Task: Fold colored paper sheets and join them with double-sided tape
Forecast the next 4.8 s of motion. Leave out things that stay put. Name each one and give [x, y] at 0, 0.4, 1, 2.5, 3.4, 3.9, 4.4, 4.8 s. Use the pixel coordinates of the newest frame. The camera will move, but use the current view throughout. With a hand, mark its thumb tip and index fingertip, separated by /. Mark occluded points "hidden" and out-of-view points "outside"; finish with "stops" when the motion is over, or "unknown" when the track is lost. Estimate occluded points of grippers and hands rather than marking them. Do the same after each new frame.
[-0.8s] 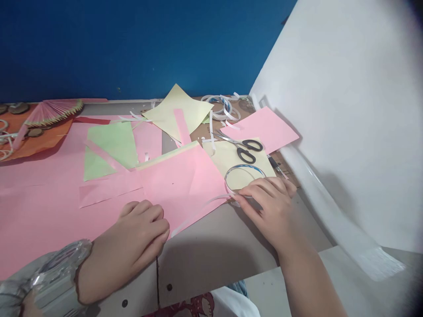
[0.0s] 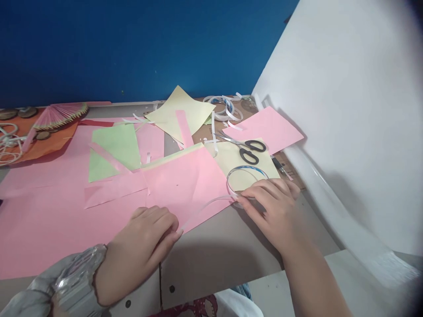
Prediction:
roll of double-sided tape: [248, 182] [248, 183] [247, 183] [252, 189] stops
left hand: [178, 231]/[173, 238] [181, 233]/[173, 241] [177, 236]/[167, 248] [169, 227]/[163, 240] [171, 236]/[162, 246] stops
right hand: [240, 194]/[243, 200] [243, 194]/[245, 199] [243, 196]/[243, 201] [249, 204]/[246, 204] [249, 208]/[246, 208] stops

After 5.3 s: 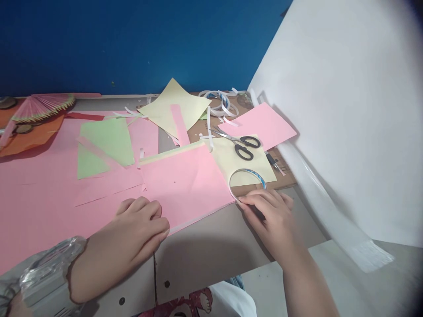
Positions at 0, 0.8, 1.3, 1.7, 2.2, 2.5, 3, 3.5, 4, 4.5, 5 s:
roll of double-sided tape: [247, 187] [285, 154] [261, 58] [167, 134] [153, 148] [147, 139] [144, 141] [139, 141] [150, 136] stops
black-handled scissors: [239, 144] [239, 144] [239, 144] [239, 144] [239, 144] [239, 144] [236, 144] [246, 132] [214, 151] [203, 149] [203, 150]
right hand: [244, 203]/[241, 205] [279, 184]/[276, 186] [252, 116]/[254, 123] [185, 150]/[184, 163] [180, 149]/[171, 157] [189, 155]/[184, 137] [250, 147]/[249, 146] [253, 139]/[253, 137] [224, 151]/[219, 142] [214, 152]/[210, 143] [214, 152]/[212, 143]

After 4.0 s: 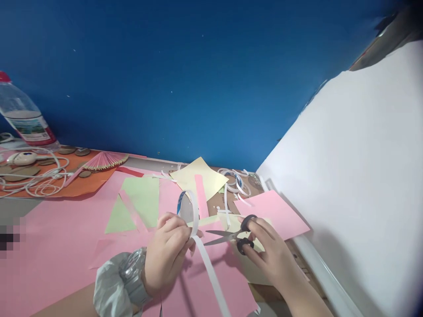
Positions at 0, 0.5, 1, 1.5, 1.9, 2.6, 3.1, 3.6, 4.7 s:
roll of double-sided tape: [188, 212] [187, 211] [187, 211] [188, 212] [188, 211] [187, 212] [187, 212] [186, 208] [174, 200]
black-handled scissors: [236, 236] [228, 233] [229, 234] [230, 235] [229, 235] [228, 231] [231, 223] [249, 217] [249, 220]
white strip of tape: hidden hidden hidden hidden hidden hidden [185, 282] [187, 276] [209, 286]
left hand: [183, 235]/[193, 252] [186, 233]/[192, 250] [187, 233]/[193, 250] [187, 233]/[197, 249] [186, 233]/[195, 250] [187, 230]/[195, 250] [191, 226]/[194, 243] [189, 221]/[196, 230] [181, 212]/[191, 216]
right hand: [245, 237]/[241, 227] [237, 237]/[234, 228] [237, 237]/[236, 228] [240, 235]/[240, 230] [238, 236]/[238, 230] [237, 234]/[234, 228] [237, 230]/[236, 221] [256, 221]/[257, 217] [191, 246]/[198, 253]

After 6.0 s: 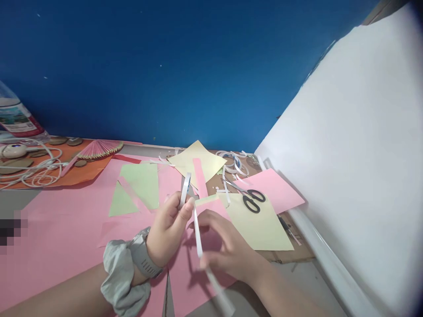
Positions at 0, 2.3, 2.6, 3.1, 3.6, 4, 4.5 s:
roll of double-sided tape: [186, 189] [78, 210] [81, 205] stops
narrow pink paper strip: [133, 195] [133, 195] [133, 195] [133, 195] [133, 195] [144, 208] [162, 150]
white strip of tape: [201, 255] [227, 258] [223, 254] [222, 254] [227, 259] [231, 260] [232, 260]
left hand: [189, 199]/[187, 212] [94, 219]/[90, 227] [88, 215]/[89, 216] [100, 227]/[112, 206] [118, 227]/[132, 211] [141, 206]/[137, 208] [144, 148]/[148, 149]
right hand: [197, 274]/[191, 238] [209, 213]/[213, 227] [205, 213]/[211, 226] [205, 213]/[210, 225] [206, 218]/[212, 232] [209, 218]/[212, 228] [211, 217]/[213, 229]

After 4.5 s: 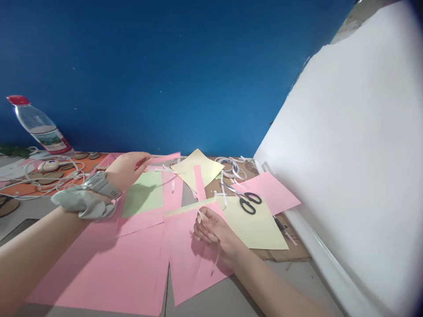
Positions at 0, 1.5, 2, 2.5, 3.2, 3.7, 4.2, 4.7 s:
green paper sheet: [144, 194] [145, 192] [177, 194] [175, 203] [195, 208] [198, 212] [201, 214] [201, 215]
narrow pink paper strip: [163, 158] [159, 176] stops
white strip of tape: [218, 247] [213, 245] [184, 248] [186, 273] [199, 240] [191, 242] [186, 246] [185, 247]
left hand: [148, 158]/[152, 158] [146, 177]/[141, 177] [164, 185]/[163, 181] [162, 195]/[164, 187] [185, 213]/[182, 224] [186, 218]/[181, 234] [188, 221]/[183, 237] [189, 223]/[183, 238]
right hand: [201, 212]/[204, 223] [197, 217]/[201, 228] [192, 238]/[195, 242] [198, 276]/[192, 275] [189, 237]/[196, 243] [186, 240]/[197, 246] [184, 244]/[194, 249] [184, 245]/[194, 249]

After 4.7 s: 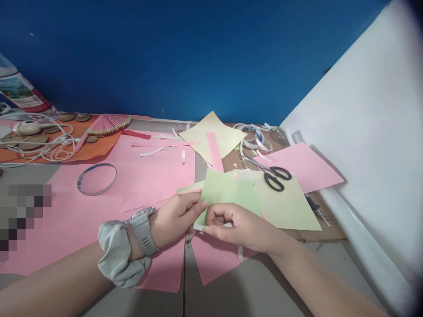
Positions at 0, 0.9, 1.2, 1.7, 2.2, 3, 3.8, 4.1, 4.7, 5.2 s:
white strip of tape: [206, 229] [210, 226] [210, 220] [203, 222] [201, 220] [203, 220] [204, 221] [203, 222] stops
left hand: [210, 202]/[202, 218] [205, 203]/[195, 209] [212, 202]/[201, 206] [205, 213]/[199, 218] [203, 212]/[200, 225] [205, 213]/[205, 225] [210, 217]/[201, 226] [207, 217]/[202, 225] [205, 217]/[200, 228] [202, 223]/[201, 230]

